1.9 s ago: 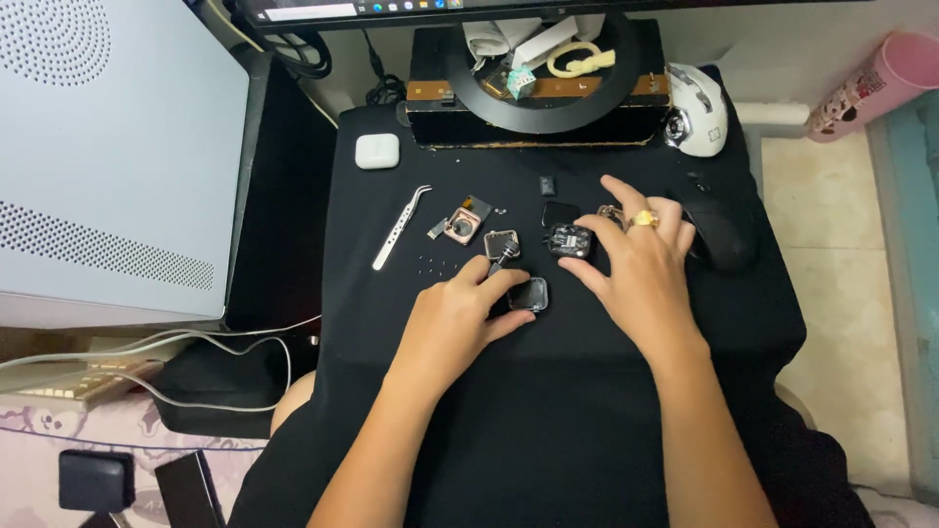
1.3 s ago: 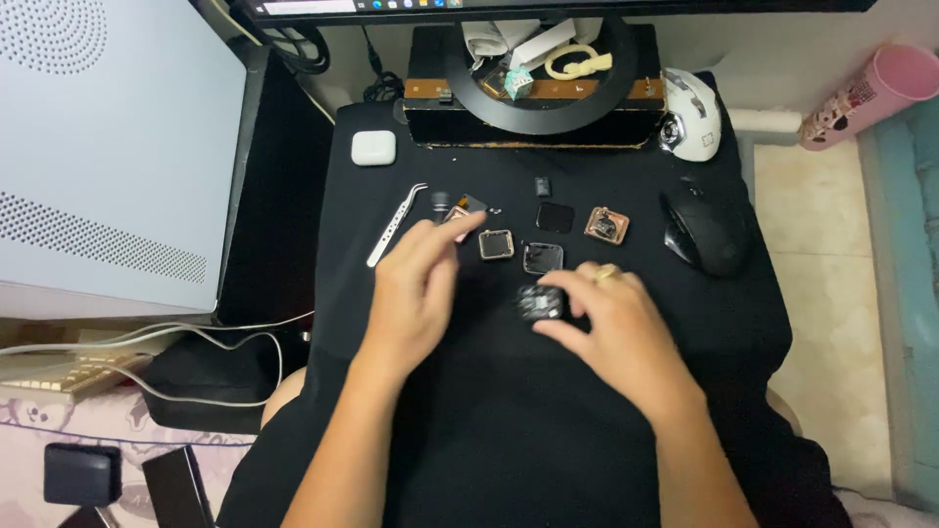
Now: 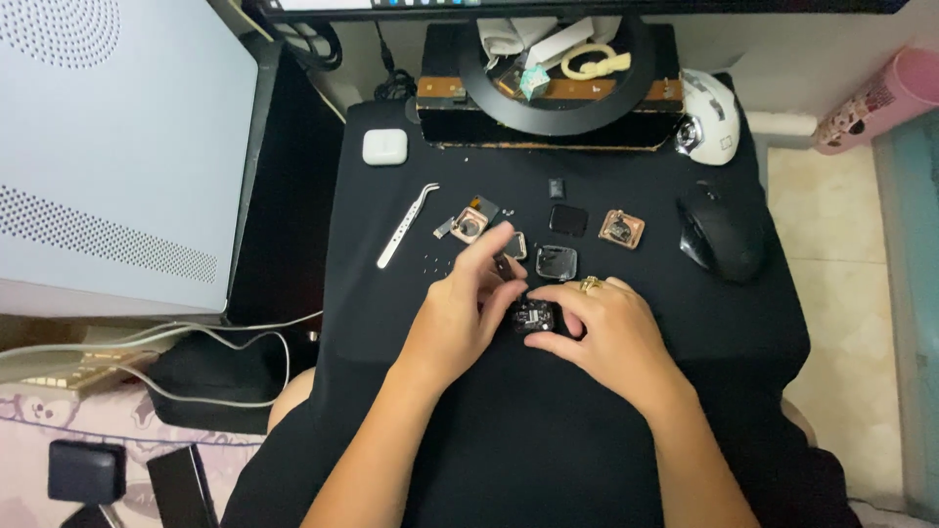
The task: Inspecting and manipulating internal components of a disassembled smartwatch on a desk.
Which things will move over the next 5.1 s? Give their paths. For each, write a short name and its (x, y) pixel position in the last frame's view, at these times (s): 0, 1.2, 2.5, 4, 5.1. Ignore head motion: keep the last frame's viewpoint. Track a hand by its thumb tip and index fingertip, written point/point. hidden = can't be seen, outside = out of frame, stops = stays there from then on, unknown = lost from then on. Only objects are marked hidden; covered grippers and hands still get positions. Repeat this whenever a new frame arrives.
black precision screwdriver: (503, 267) (525, 280) (525, 281) (523, 278) hidden
left hand: (519, 286)/(504, 224) (517, 297)/(542, 251) (525, 302)/(538, 251) (516, 299)/(533, 245) (520, 293)/(543, 252)
right hand: (532, 337)/(534, 296) (526, 332)/(532, 309) (525, 337)/(532, 311) (524, 337)/(534, 313) (532, 335)/(532, 321)

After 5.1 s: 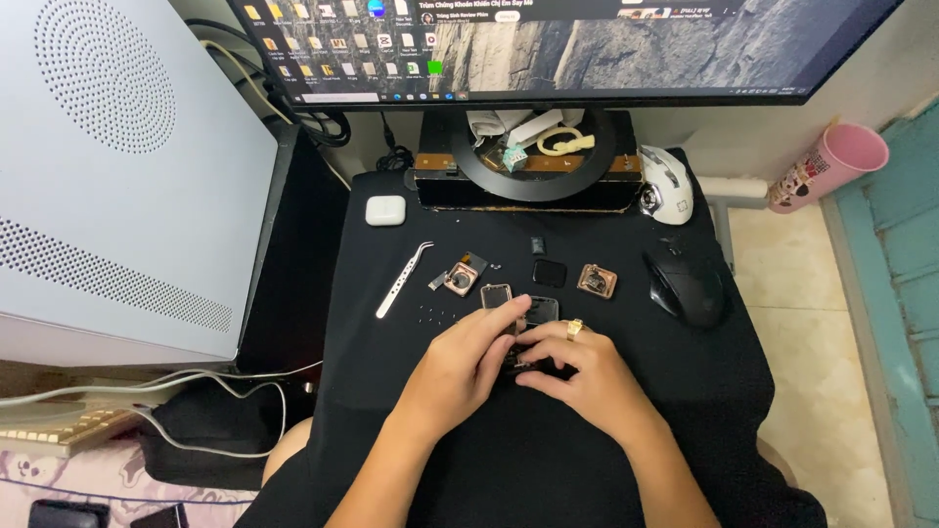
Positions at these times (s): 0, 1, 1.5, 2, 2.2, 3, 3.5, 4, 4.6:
left hand: (506, 339)/(525, 301) (511, 337)/(521, 298) (508, 339)/(522, 300) (514, 341)/(526, 295) (515, 340)/(525, 296) (506, 337)/(520, 292) (509, 343)/(521, 295) (502, 339)/(514, 290) (500, 341)/(505, 281)

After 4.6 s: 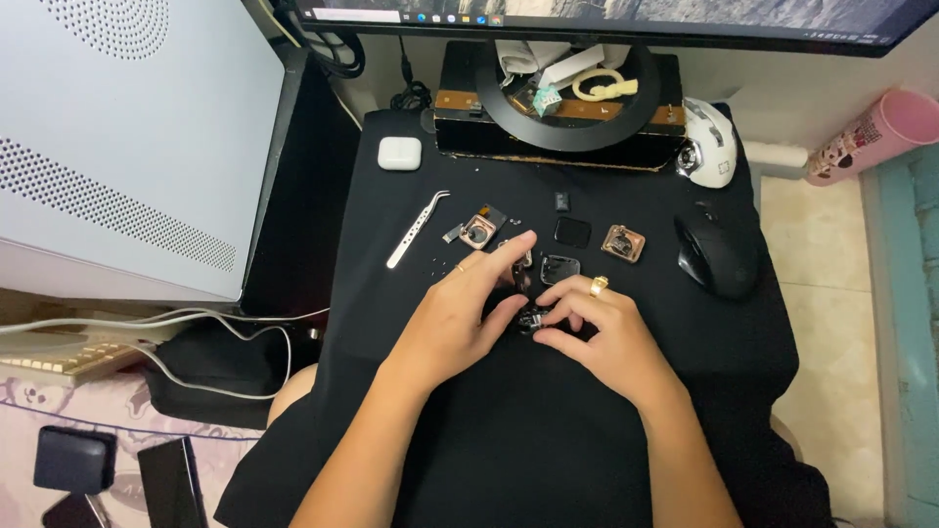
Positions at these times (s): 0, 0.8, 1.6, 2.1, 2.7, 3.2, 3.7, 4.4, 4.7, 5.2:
black precision screwdriver: (521, 276) (432, 235) (382, 224) (376, 220) (450, 240) (481, 260) (498, 266) (517, 281) (522, 289) hidden
left hand: (519, 300)/(531, 237) (442, 248)/(412, 187) (393, 232)/(383, 211) (389, 224)/(374, 202) (454, 256)/(421, 192) (486, 273)/(465, 209) (502, 284)/(494, 221) (513, 295)/(525, 247) (520, 302)/(534, 255) (528, 302)/(542, 262)
right hand: (537, 335)/(545, 328) (537, 344)/(551, 322) (536, 341)/(547, 319) (536, 341)/(550, 318) (518, 342)/(540, 300) (521, 342)/(531, 301) (521, 342)/(533, 303) (522, 341)/(534, 305) (534, 342)/(538, 307) (542, 338)/(542, 304)

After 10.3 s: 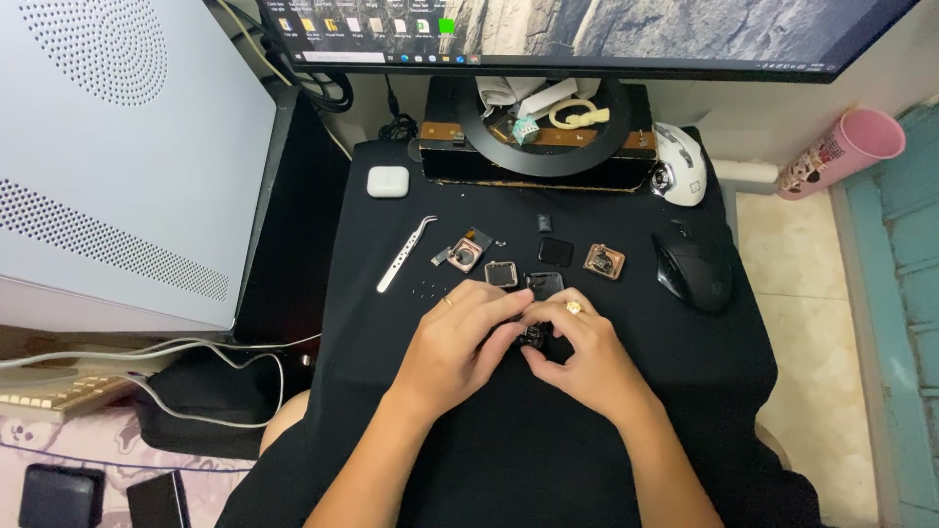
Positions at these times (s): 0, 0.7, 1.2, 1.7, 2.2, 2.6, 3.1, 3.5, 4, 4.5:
left hand: (520, 321)/(535, 293) (518, 323)/(529, 297) (516, 323)/(528, 296) (517, 316)/(536, 292) (515, 323)/(526, 297) (516, 316)/(527, 289) (510, 319)/(520, 284) (513, 318)/(525, 279) (512, 322)/(519, 279) (506, 317)/(505, 263)

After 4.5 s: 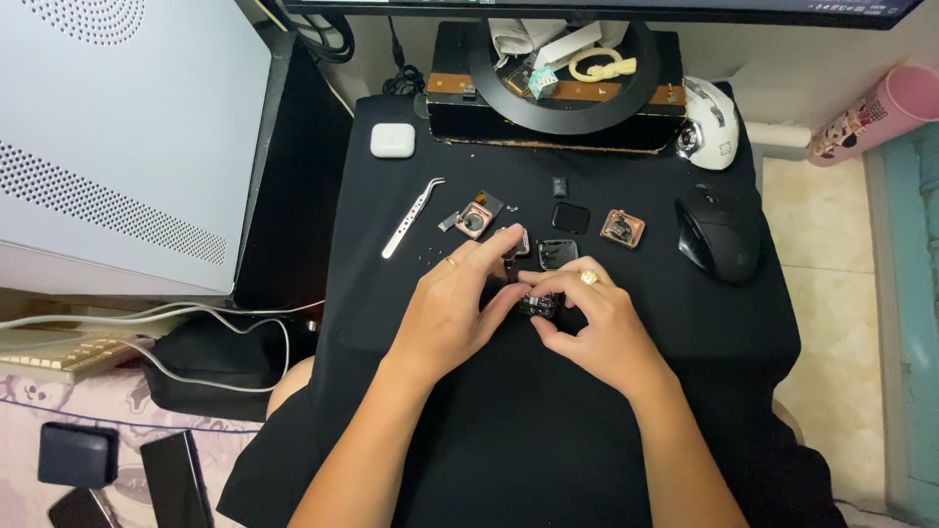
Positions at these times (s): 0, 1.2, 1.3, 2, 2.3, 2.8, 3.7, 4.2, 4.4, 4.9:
black precision screwdriver: (511, 268) (508, 267) (508, 267) (375, 213) (374, 211) (366, 210) (505, 259) (521, 268) (528, 271) (530, 271)
left hand: (517, 285)/(518, 228) (516, 284)/(512, 225) (516, 284)/(514, 226) (392, 221)/(377, 199) (390, 209)/(378, 197) (376, 207)/(367, 194) (512, 275)/(501, 225) (521, 279)/(533, 230) (528, 284)/(543, 237) (528, 287)/(542, 240)

